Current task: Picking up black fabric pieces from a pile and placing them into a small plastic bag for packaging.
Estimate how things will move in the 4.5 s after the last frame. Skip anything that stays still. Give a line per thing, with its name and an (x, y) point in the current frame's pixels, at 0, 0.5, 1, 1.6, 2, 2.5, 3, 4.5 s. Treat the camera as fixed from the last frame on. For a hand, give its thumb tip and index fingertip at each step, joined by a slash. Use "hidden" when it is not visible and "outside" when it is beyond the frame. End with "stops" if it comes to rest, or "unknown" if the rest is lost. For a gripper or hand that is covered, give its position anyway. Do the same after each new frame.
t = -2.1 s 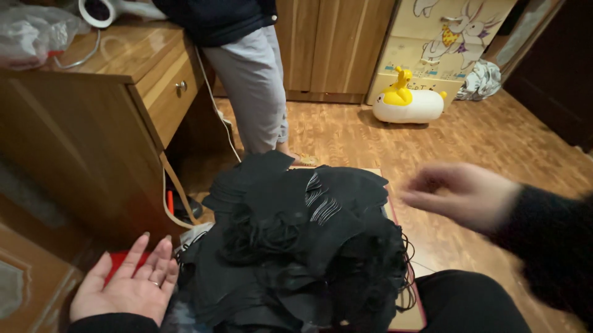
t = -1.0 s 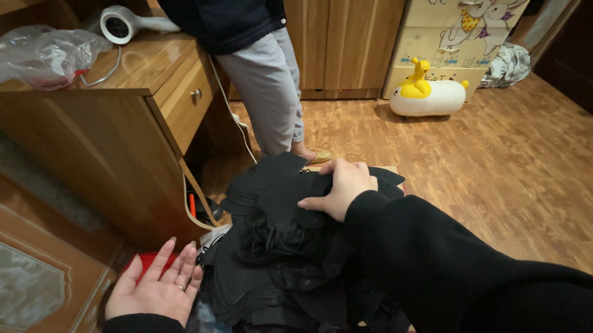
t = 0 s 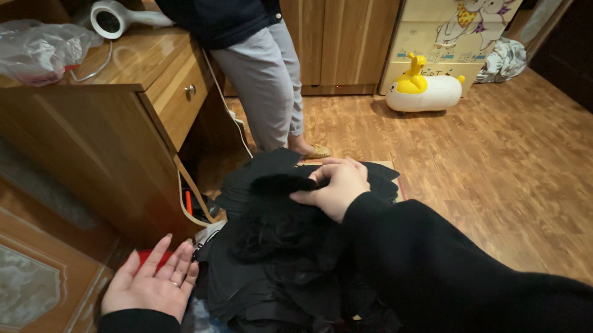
stack of black fabric masks: (283, 188) (337, 158) (321, 236) (229, 220) (210, 226) (205, 231) (229, 217) (322, 213)
black fabric mask: hidden hidden hidden hidden (290, 191) (305, 186) (347, 198) (339, 203)
left hand: (138, 253)/(169, 238) (197, 207)/(216, 202) (301, 219)/(323, 227) (203, 214)/(222, 207) (184, 224)/(201, 223) (180, 227)/(196, 230) (204, 208)/(222, 207) (290, 173)/(348, 189)
right hand: (291, 197)/(311, 190) (353, 151)/(357, 143) (322, 220)/(323, 214) (299, 176)/(323, 165) (301, 184)/(317, 173) (327, 165)/(340, 174) (361, 171)/(370, 158) (349, 169)/(347, 162)

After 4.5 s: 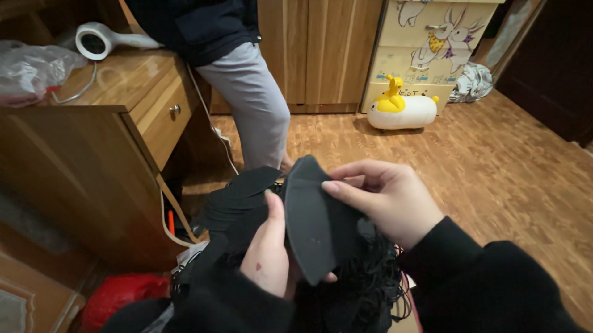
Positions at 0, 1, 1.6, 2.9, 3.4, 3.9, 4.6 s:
stack of black fabric masks: (301, 231) (314, 227) (290, 220) (276, 220) (267, 217) (302, 226) (305, 221)
black fabric mask: hidden hidden hidden (353, 196) (310, 219) (307, 226) hidden
left hand: (272, 192)/(328, 207) (305, 207)/(317, 207) (275, 202)/(284, 204) (251, 205)/(261, 203) (248, 199)/(267, 203) (293, 210)/(302, 200) (309, 219)/(308, 201)
right hand: (328, 188)/(327, 180) (320, 194)/(319, 188) (341, 217)/(358, 218) (374, 175)/(376, 179) (327, 189)/(324, 186) (318, 197)/(321, 195) (299, 197)/(289, 167)

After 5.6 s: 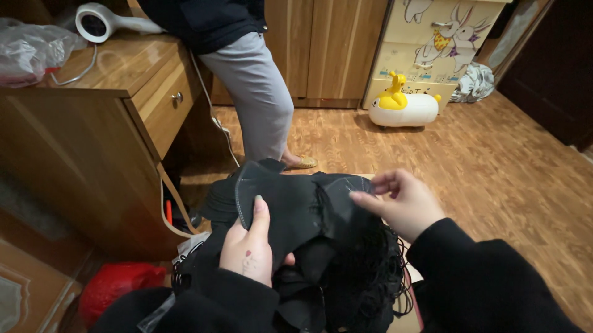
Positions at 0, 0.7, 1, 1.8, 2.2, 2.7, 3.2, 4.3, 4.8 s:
stack of black fabric masks: (278, 208) (282, 214) (282, 214) (272, 206) (306, 226) (309, 225) (281, 216) (277, 220) (276, 220)
black fabric mask: hidden (351, 206) (351, 206) (315, 214) (310, 226) hidden hidden hidden hidden
left hand: (258, 196)/(281, 202) (263, 201)/(279, 203) (264, 201)/(281, 206) (247, 193)/(304, 209) (292, 203)/(313, 205) (318, 215)/(325, 225) (252, 196)/(274, 214) (255, 203)/(279, 219) (256, 202)/(279, 216)
right hand: (351, 196)/(371, 188) (344, 214)/(370, 202) (344, 214)/(370, 202) (334, 189)/(328, 175) (320, 200)/(316, 188) (304, 207)/(289, 192) (339, 209)/(341, 202) (344, 217)/(370, 204) (351, 200)/(366, 201)

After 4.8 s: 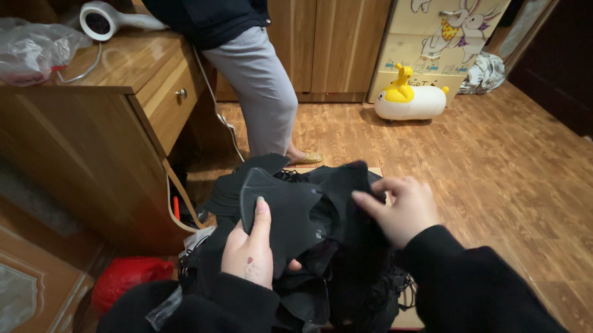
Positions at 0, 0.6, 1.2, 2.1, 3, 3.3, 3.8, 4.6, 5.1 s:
stack of black fabric masks: (281, 215) (278, 213) (311, 227) (289, 212) (289, 217) (289, 218) (289, 218) (296, 224) (311, 230)
black fabric mask: (354, 199) (319, 215) (315, 227) hidden hidden hidden hidden hidden hidden
black fabric mask: hidden hidden hidden hidden (353, 199) (354, 201) (352, 193) (316, 233) (313, 230)
left hand: (260, 197)/(284, 211) (254, 192)/(307, 202) (307, 211)/(316, 213) (264, 190)/(289, 212) (264, 196)/(285, 211) (264, 197)/(285, 210) (265, 198)/(289, 217) (266, 195)/(329, 211) (315, 213)/(322, 205)
right hand: (356, 194)/(372, 195) (345, 186)/(339, 171) (323, 203)/(321, 187) (343, 204)/(343, 197) (346, 218)/(375, 195) (344, 220)/(365, 203) (354, 188)/(373, 191) (325, 204)/(326, 194) (320, 206)/(325, 194)

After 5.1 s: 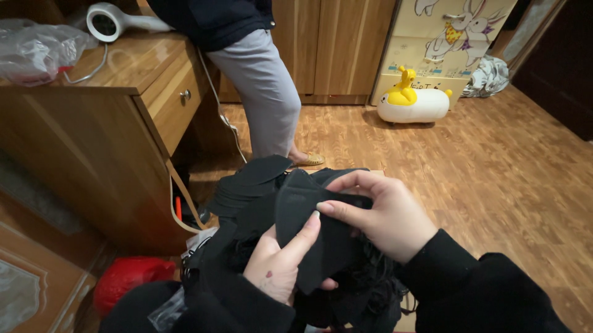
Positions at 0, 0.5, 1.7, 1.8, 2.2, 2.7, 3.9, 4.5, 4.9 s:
stack of black fabric masks: (313, 231) (316, 228) (289, 216) (290, 216) (291, 218) (290, 220) (312, 223) (322, 207) (322, 210)
black fabric mask: hidden hidden (353, 196) (353, 196) (348, 192) (369, 158) (316, 223) hidden hidden
left hand: (317, 214)/(325, 206) (331, 216)/(336, 227) (270, 197)/(296, 217) (270, 197)/(295, 214) (272, 197)/(296, 215) (273, 199)/(297, 216) (309, 208)/(323, 226) (329, 219)/(323, 210) (327, 223)/(322, 208)
right hand: (322, 207)/(327, 196) (303, 201)/(287, 190) (347, 208)/(373, 190) (346, 208)/(374, 190) (352, 187)/(370, 194) (403, 141)/(404, 146) (326, 195)/(343, 185) (313, 203)/(316, 168) (317, 209)/(316, 172)

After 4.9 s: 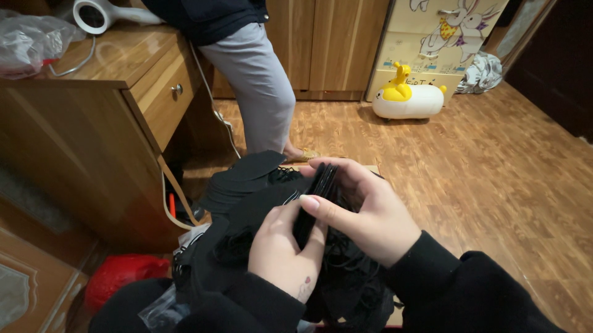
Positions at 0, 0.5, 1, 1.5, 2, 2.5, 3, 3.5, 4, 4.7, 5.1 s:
stack of black fabric masks: (315, 205) (315, 204) (315, 203) (270, 204) (274, 211) (272, 214) (304, 219) (306, 225) (291, 214) (294, 217) (296, 217)
black fabric mask: hidden hidden hidden (340, 186) (341, 193) (313, 204) (309, 219) hidden hidden hidden hidden
left hand: (321, 218)/(316, 203) (320, 221)/(317, 206) (317, 222)/(316, 211) (264, 191)/(286, 212) (264, 194)/(281, 205) (255, 188)/(315, 212) (301, 202)/(318, 213) (311, 206)/(321, 218) (266, 187)/(298, 211) (272, 192)/(299, 218) (274, 192)/(300, 219)
right hand: (309, 204)/(309, 166) (309, 205)/(309, 168) (306, 208)/(306, 168) (346, 188)/(362, 178) (344, 193)/(366, 191) (329, 174)/(326, 168) (311, 191)/(311, 185) (309, 184)/(291, 153) (346, 209)/(336, 183) (340, 201)/(358, 175) (340, 200)/(366, 157)

